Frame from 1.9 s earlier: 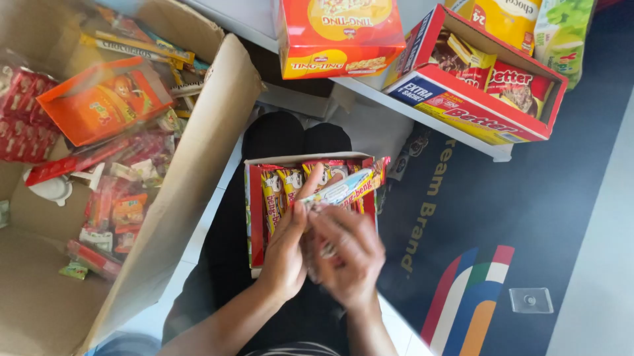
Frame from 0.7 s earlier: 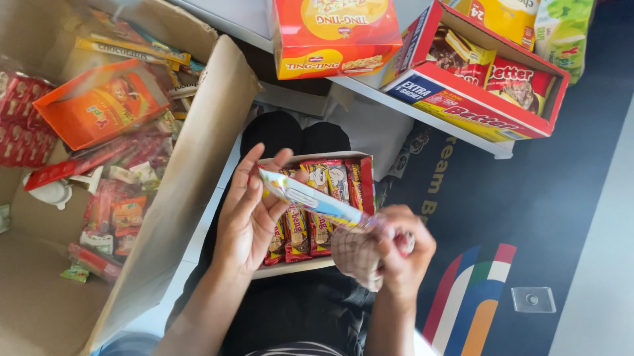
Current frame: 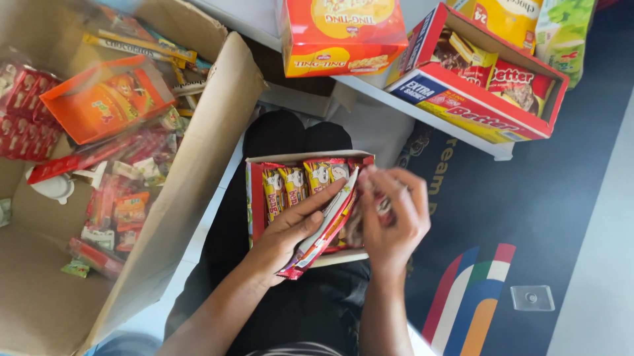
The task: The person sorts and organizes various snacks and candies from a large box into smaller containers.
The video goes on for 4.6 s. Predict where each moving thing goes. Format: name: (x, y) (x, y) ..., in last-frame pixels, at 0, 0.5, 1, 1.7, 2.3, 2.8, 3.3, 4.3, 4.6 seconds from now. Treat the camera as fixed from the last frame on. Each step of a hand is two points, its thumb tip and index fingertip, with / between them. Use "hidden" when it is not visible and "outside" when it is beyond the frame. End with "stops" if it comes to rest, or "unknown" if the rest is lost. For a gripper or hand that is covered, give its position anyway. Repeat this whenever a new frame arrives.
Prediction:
red checkered cloth: (369, 220) (364, 234) (373, 234) (374, 234) (347, 230) (365, 235) (366, 219) (350, 224) (354, 222)
Beng-Beng snack bar: (322, 223) (289, 205) (315, 198) (307, 198) (282, 209) stops
orange Yupi box: (107, 99) (107, 99) (107, 99) (107, 99) (107, 99) (107, 99) (107, 99) (125, 106) (56, 154)
left hand: (321, 214)/(340, 186) (295, 201)/(292, 155) (316, 217)/(301, 172) (307, 238)/(306, 177) (321, 231)/(313, 187) (322, 226)/(323, 189) (146, 218)/(121, 185) (137, 140)/(137, 133) (66, 161)/(73, 166)
right hand: (364, 190)/(373, 174) (359, 211)/(367, 199) (368, 213)/(377, 198) (369, 214)/(377, 199) (332, 213)/(339, 196) (347, 211)/(351, 193) (358, 191)/(363, 180) (341, 199)/(344, 184) (346, 197)/(350, 179)

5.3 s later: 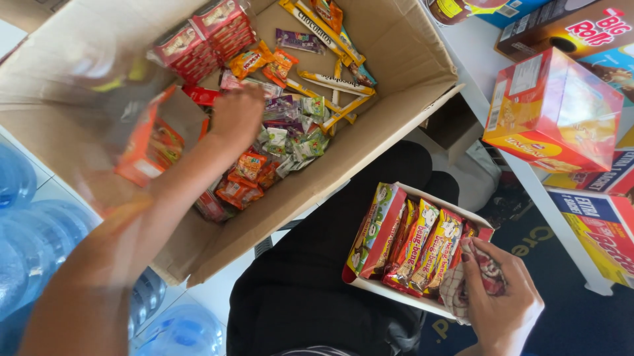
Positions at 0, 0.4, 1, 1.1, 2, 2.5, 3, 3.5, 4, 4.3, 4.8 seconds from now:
red checkered cloth: (470, 280) (475, 285) (472, 283) (475, 282) (472, 277) (472, 279) (475, 282) (482, 288) (504, 310) (485, 316) (436, 295)
clear multipack of red snacks: (230, 154) (230, 154) (230, 154) (230, 154) (230, 154) (230, 154) (230, 154) (230, 154) (236, 87) (237, 126) (231, 123)
left hand: (246, 114)/(250, 91) (274, 142)/(288, 115) (273, 117)/(283, 96) (273, 102)/(275, 74) (232, 139)/(244, 129) (233, 157)/(254, 138) (234, 143)/(261, 131) (224, 130)/(242, 114) (234, 112)/(177, 77) (227, 118)/(191, 109) (221, 127)/(206, 108)
right hand: (471, 257)/(482, 242) (474, 262)/(487, 248) (468, 259)/(481, 246) (471, 259)/(485, 244) (469, 255)/(481, 242) (471, 257)/(484, 245) (475, 259)/(486, 247) (486, 264)/(497, 251) (518, 280)/(528, 267) (488, 280)/(492, 282) (406, 250)/(429, 220)

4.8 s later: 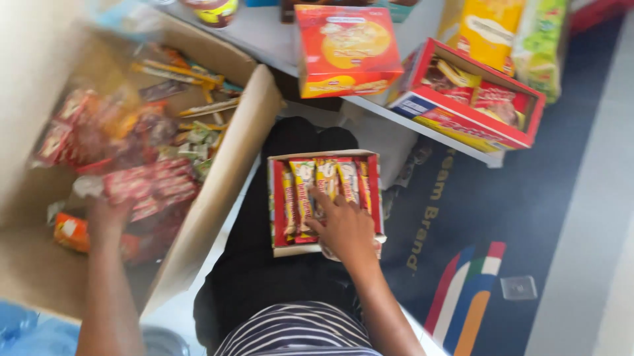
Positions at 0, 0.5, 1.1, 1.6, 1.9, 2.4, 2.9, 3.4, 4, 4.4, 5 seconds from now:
red checkered cloth: (347, 247) (391, 241) (387, 265) (395, 286) (399, 294) (405, 289) (351, 257) (347, 243) (387, 263) (385, 261) (363, 248)
open red box of Beng-Beng bars: (325, 202) (325, 202) (325, 209) (328, 225) (337, 226) (314, 222) (220, 205) outside outside outside outside
clear multipack of red snacks: (149, 188) (133, 197) stops
left hand: (135, 198)/(118, 188) (224, 204)/(215, 184) (291, 220)/(267, 180) (290, 217)/(273, 182) (284, 220)/(265, 179) (253, 235)/(244, 193) (139, 230)/(141, 186) outside outside outside outside
right hand: (305, 223)/(313, 188) (382, 215)/(395, 196) (372, 232)/(382, 224) (382, 254)/(386, 249) (391, 262)/(398, 240) (394, 260)/(402, 222) (331, 234)/(331, 177) (344, 222)/(339, 177) (388, 246)/(386, 220) (382, 242)/(381, 213) (365, 224)/(361, 200)

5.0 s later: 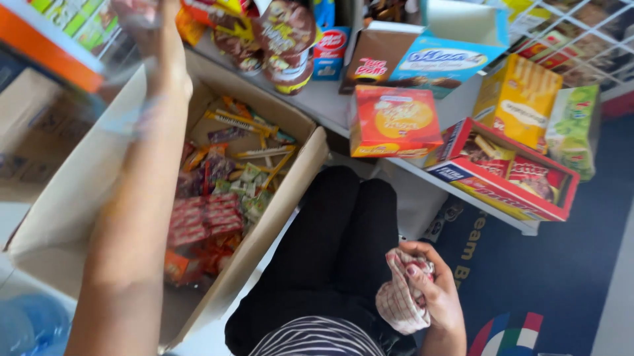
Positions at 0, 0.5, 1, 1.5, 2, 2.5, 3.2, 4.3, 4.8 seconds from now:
red checkered cloth: (404, 292) (329, 265) (363, 270) (331, 249) (378, 263) (451, 244) (446, 233) (429, 306) (431, 303)
clear multipack of red snacks: (204, 220) (222, 222) (203, 236) (324, 210) (380, 227) (403, 238) (392, 252) (455, 202) (470, 209)
left hand: (185, 23)/(140, 4) (219, 229)/(209, 192) (212, 230)/(194, 206) (300, 230)/(286, 200) (355, 238)/(352, 209) (359, 228)/(362, 199) (356, 247)/(379, 231) (416, 226)/(399, 174) (431, 244)/(407, 184)
right hand: (407, 268)/(403, 246) (343, 250)/(334, 207) (379, 250)/(376, 228) (321, 256)/(329, 238) (371, 260)/(377, 238) (458, 234)/(457, 211) (438, 239)/(453, 216) (435, 292)/(425, 250) (462, 271)/(447, 243)

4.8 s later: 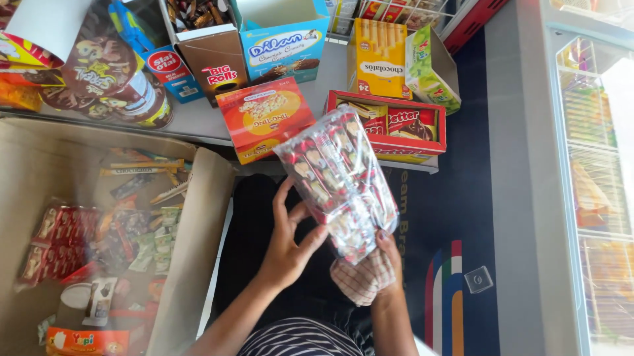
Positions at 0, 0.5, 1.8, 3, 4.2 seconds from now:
red checkered cloth: (363, 274) (390, 215) (301, 75) (234, 239) (244, 237)
clear multipack of red snacks: (340, 186) (387, 111) (284, 7) (274, 33) (274, 33)
clear multipack of red snacks: (59, 244) (59, 244) (59, 244) (59, 244) (97, 240)
left hand: (324, 230)/(288, 179) (295, 237)/(291, 206) (222, 269)/(221, 247) (124, 236)/(104, 217) (93, 256)/(58, 240)
right hand: (377, 234)/(363, 210) (416, 171)/(395, 150) (323, 29)/(308, 27) (245, 198)/(211, 204) (260, 213)/(254, 197)

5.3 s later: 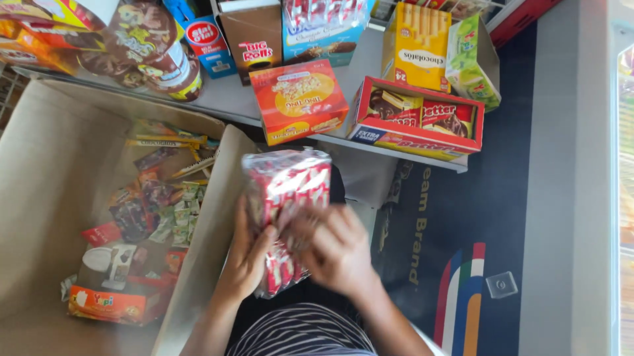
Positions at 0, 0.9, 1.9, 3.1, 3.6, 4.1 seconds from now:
red checkered cloth: (302, 232) (340, 230) (342, 246) (404, 278) (410, 265) (429, 203)
clear multipack of red snacks: (287, 220) (309, 235) (278, 223) outside outside outside
left hand: (269, 229)/(251, 190) (281, 216)/(278, 186) (232, 193)/(263, 172) outside unknown
right hand: (306, 242)/(296, 225) (341, 238)/(346, 204) (336, 232)/(340, 210) (416, 261)/(405, 240) (422, 246)/(415, 228) (428, 183)/(438, 146)

